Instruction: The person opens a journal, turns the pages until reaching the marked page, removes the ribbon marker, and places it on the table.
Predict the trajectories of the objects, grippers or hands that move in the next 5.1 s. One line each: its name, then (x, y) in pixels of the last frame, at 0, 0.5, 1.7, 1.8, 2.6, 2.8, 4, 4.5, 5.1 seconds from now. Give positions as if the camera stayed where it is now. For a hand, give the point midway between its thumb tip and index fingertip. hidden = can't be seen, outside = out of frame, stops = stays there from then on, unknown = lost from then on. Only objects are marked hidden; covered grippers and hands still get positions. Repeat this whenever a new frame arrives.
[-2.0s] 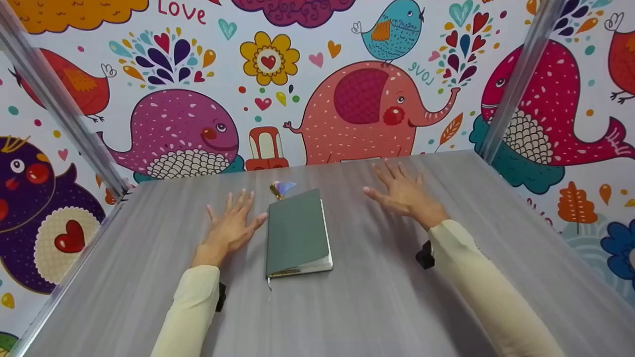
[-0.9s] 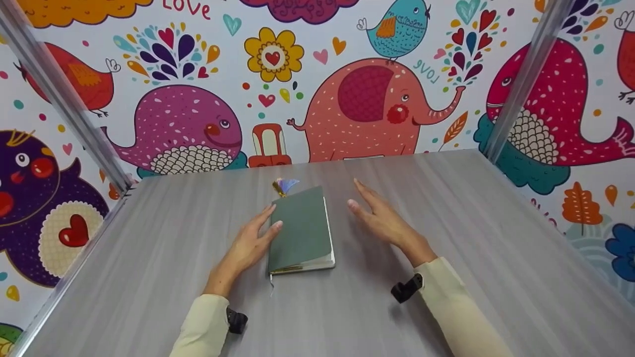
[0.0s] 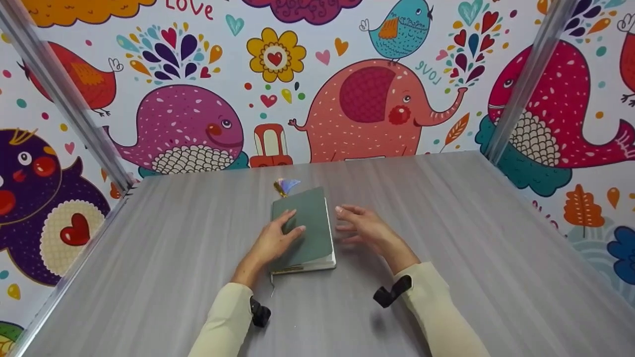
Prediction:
green journal: (304, 231) (304, 232) (303, 232) (303, 231) (301, 230) (302, 229) (300, 228) (297, 233) (280, 232)
left hand: (300, 223) (311, 237) (313, 243) (313, 242) (318, 240) (319, 238) (300, 225) (274, 217) (245, 230)
right hand: (336, 213) (332, 218) (328, 232) (328, 231) (325, 223) (324, 224) (315, 222) (305, 238) (306, 258)

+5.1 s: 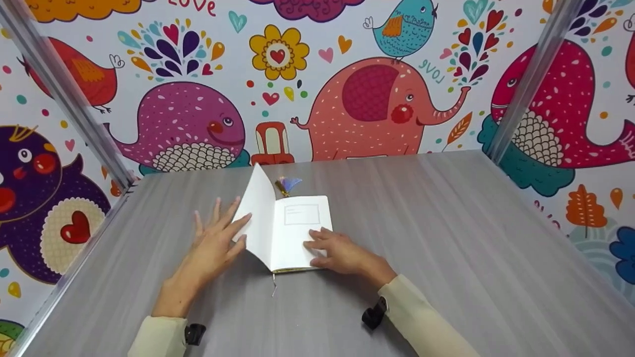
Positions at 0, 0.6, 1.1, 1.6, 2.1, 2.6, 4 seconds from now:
left hand: (248, 229) (252, 246) (273, 249) (278, 250) stops

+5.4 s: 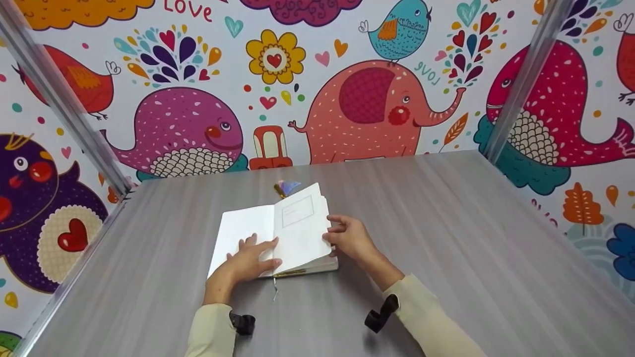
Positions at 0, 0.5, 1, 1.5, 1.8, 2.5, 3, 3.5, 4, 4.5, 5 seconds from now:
left hand: (279, 254) (267, 256) (251, 248) (228, 226) (219, 223) (219, 216) (236, 221) (253, 240) (253, 249) stops
right hand: (324, 233) (319, 231) (305, 222) (274, 237) (269, 248) (268, 268) (269, 273) unknown

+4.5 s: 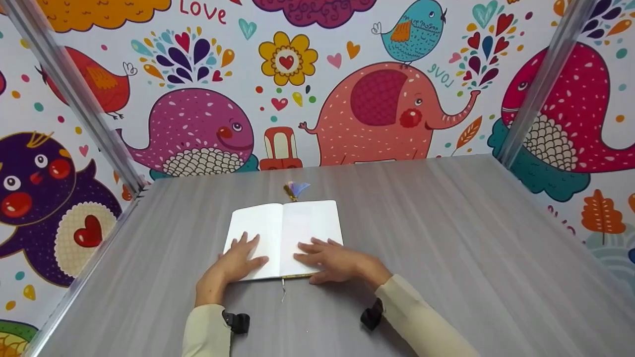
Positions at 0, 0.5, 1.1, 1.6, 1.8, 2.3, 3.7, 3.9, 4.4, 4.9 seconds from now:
right hand: (302, 272) (315, 270) (317, 265) (320, 267) (328, 264) (329, 250) (328, 233) (324, 232) (293, 224) (273, 259)

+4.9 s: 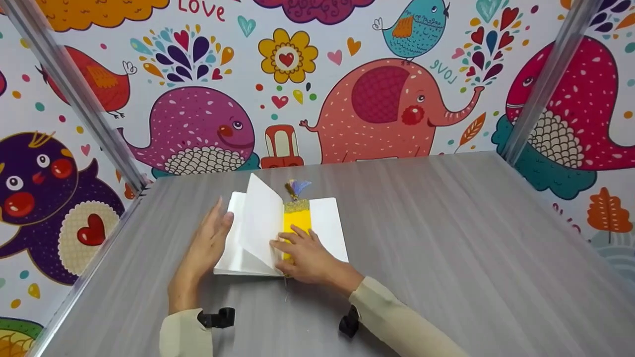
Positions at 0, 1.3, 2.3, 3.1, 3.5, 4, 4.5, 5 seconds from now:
left hand: (226, 210) (266, 255) unknown
right hand: (273, 258) (278, 269) (285, 248) (301, 230) (302, 232) (304, 233) (304, 232) (304, 239)

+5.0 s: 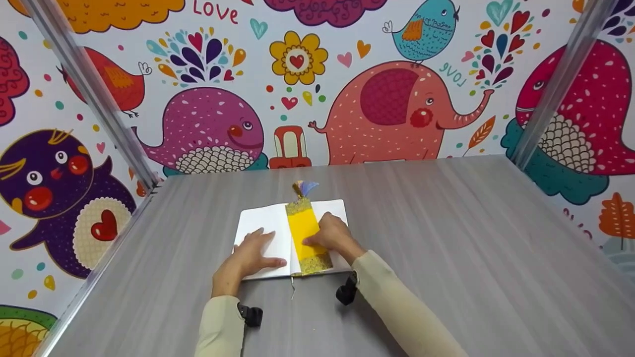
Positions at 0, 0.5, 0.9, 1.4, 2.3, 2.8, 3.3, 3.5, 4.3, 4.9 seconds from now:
yellow bookmark with purple tassel: (308, 236) (308, 237) (308, 237) (312, 237) (357, 208) (397, 199) (399, 213) (401, 222) (401, 235) (401, 240)
right hand: (311, 238) (311, 239) (311, 240) (319, 236) (365, 207) (408, 199) (410, 211) (410, 220) (409, 231) (376, 224)

